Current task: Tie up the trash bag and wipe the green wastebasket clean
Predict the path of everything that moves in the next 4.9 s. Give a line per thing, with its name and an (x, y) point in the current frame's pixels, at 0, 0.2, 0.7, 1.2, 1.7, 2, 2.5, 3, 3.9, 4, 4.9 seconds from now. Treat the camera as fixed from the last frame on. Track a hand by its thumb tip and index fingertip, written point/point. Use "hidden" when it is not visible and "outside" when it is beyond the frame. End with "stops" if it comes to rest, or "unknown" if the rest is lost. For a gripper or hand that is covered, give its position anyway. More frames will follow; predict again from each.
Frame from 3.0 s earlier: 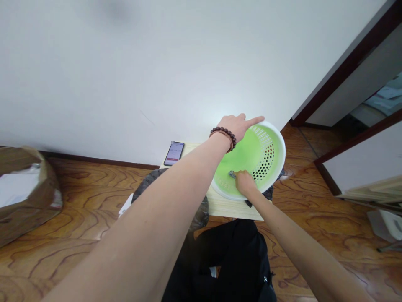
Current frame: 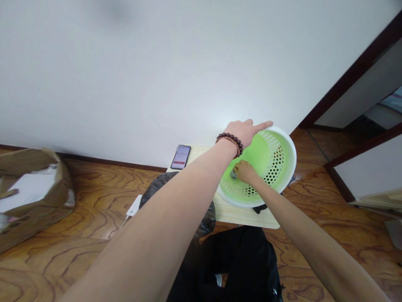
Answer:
small gray cloth: (234, 174) (244, 177) (252, 185) (243, 185) (248, 183) (245, 186) (248, 177) (241, 179) (247, 175) (234, 178) (235, 179)
right hand: (235, 167)/(236, 171) (247, 163)/(245, 171) (247, 180)/(249, 179) (244, 191)/(241, 180) (245, 181)/(247, 181) (242, 186)/(241, 182) (252, 178)/(250, 176) (244, 180)/(243, 179) (249, 179)/(246, 177) (239, 180)/(236, 179) (240, 181)/(236, 180)

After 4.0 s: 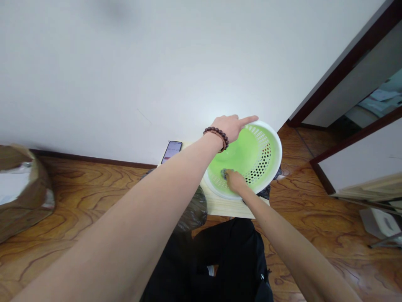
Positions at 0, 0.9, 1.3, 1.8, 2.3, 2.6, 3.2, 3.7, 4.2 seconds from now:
small gray cloth: (225, 174) (226, 174) (231, 172) (227, 174) (228, 172) (216, 172) (217, 172) (230, 170) (231, 170)
left hand: (245, 127)/(254, 116) (240, 129)/(253, 116) (238, 130)/(245, 119) (251, 136)/(267, 131) (253, 136)/(251, 131) (248, 137)/(250, 131) (242, 137)/(250, 131) stops
right hand: (229, 175)/(227, 174) (231, 176)/(227, 175) (233, 176)/(229, 175) (233, 177)/(228, 175) (231, 177)/(227, 174) (218, 175)/(215, 172) (222, 176)/(219, 174) (233, 175)/(229, 173) (233, 175)/(230, 174)

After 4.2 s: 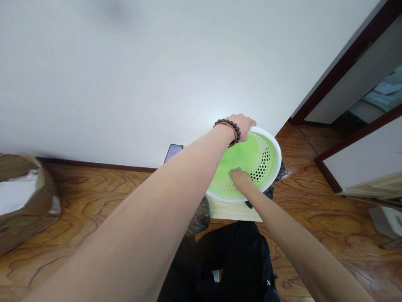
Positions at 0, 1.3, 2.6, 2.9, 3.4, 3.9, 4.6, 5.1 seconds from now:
small gray cloth: (234, 172) (231, 173) (224, 175) (227, 175) (231, 173) (217, 175) (217, 175) (225, 176)
right hand: (236, 176)/(232, 176) (231, 179)/(230, 176) (229, 178)/(225, 177) (231, 178)/(228, 176) (234, 177)/(230, 176) (218, 177)/(214, 174) (218, 177)/(214, 174) (228, 179)/(224, 177)

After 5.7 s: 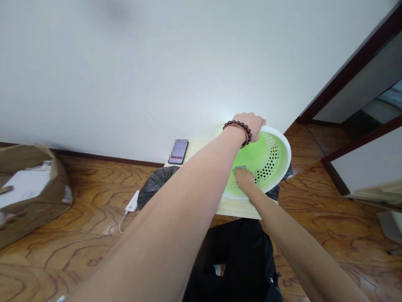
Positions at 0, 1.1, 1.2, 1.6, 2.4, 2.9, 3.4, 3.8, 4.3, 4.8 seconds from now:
small gray cloth: (238, 169) (236, 171) (245, 168) (233, 172) (227, 172) (238, 171) (249, 169) (248, 171) (250, 167) (236, 171)
left hand: (253, 138)/(260, 129) (251, 137)/(257, 129) (252, 137)/(257, 129) (250, 137)/(257, 129) (251, 137)/(257, 129) (252, 137)/(258, 130) (235, 136)/(239, 130) (251, 136)/(255, 111) (266, 125)/(270, 114) (259, 127)/(256, 121)
right hand: (238, 176)/(237, 175) (240, 176)/(236, 175) (244, 174)/(242, 174) (237, 179)/(232, 175) (226, 177)/(224, 173) unknown

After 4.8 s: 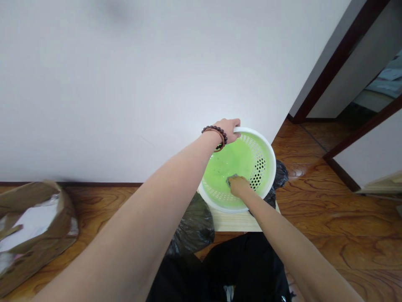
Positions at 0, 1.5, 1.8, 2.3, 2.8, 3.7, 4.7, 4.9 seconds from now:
small gray cloth: (231, 180) (231, 179) (214, 180) (230, 181) (237, 178) (223, 183) (229, 181) (229, 181)
left hand: (240, 136)/(237, 131) (244, 138)/(245, 132) stops
right hand: (232, 185)/(230, 182) (234, 185)/(232, 184) (213, 182)/(209, 180) (233, 185)/(231, 184) (240, 183)/(237, 183) (228, 185)/(223, 184) (236, 185)/(232, 185) (235, 185)/(230, 185)

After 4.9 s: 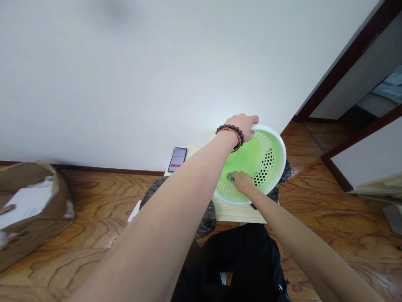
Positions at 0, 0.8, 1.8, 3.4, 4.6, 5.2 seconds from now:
small gray cloth: (231, 176) (220, 176) (238, 174) (228, 176) (236, 174) (231, 176)
right hand: (237, 180)/(232, 180) (223, 178)/(216, 175) (244, 178)/(241, 179) (230, 181)/(224, 179) (239, 179)/(237, 179) (235, 179)/(232, 180)

